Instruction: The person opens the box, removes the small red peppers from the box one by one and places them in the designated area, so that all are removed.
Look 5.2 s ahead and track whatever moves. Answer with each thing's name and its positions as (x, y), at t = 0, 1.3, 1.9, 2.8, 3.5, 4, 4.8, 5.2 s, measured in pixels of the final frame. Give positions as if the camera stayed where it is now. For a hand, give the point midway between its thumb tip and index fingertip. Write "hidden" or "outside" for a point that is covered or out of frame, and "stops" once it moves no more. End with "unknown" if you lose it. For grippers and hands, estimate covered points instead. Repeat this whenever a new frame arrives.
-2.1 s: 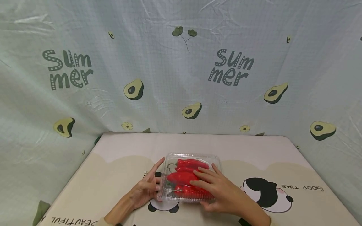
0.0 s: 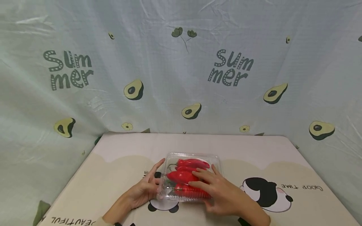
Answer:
right hand: (193, 196) (201, 194) (201, 192) (203, 194) (202, 192) (201, 192) (206, 183) (210, 175)

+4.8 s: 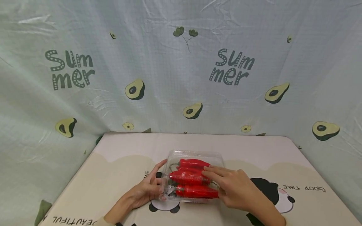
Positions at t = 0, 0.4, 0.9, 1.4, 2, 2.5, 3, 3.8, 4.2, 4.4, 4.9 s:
clear plastic box with hinged lid: (194, 176) (194, 175) (193, 174) (194, 171) (194, 169) stops
right hand: (207, 184) (210, 175) (214, 160) (217, 142) (219, 134) (219, 136) (218, 140) (219, 143) stops

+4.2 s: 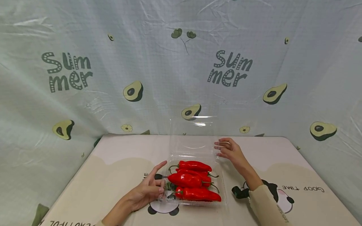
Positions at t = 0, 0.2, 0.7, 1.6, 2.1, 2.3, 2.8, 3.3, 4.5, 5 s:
right hand: (217, 145) (217, 145) (216, 145) (216, 147) (216, 148) (216, 148) (216, 150) (218, 148) (198, 179) (195, 190)

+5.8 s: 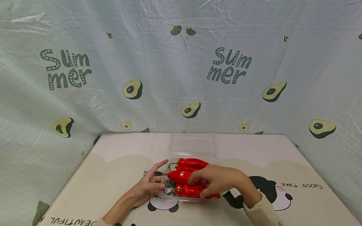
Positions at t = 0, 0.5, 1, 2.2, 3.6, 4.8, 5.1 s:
small red pepper: (196, 191) (196, 191) (196, 191) (197, 189) (208, 178) (224, 162) (226, 160)
right hand: (194, 193) (193, 192) (192, 194) (192, 191) (198, 176) (215, 159) (218, 156)

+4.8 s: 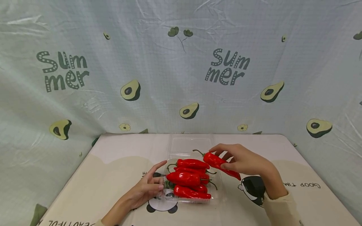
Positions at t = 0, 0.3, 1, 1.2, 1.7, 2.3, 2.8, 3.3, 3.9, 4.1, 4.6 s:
small red pepper: (221, 164) (224, 163) (227, 160) (229, 158) (233, 153) (237, 151) (239, 151) (238, 155) stops
right hand: (212, 162) (215, 159) (219, 155) (222, 153) (227, 147) (233, 143) (236, 145) (237, 148) (235, 149) stops

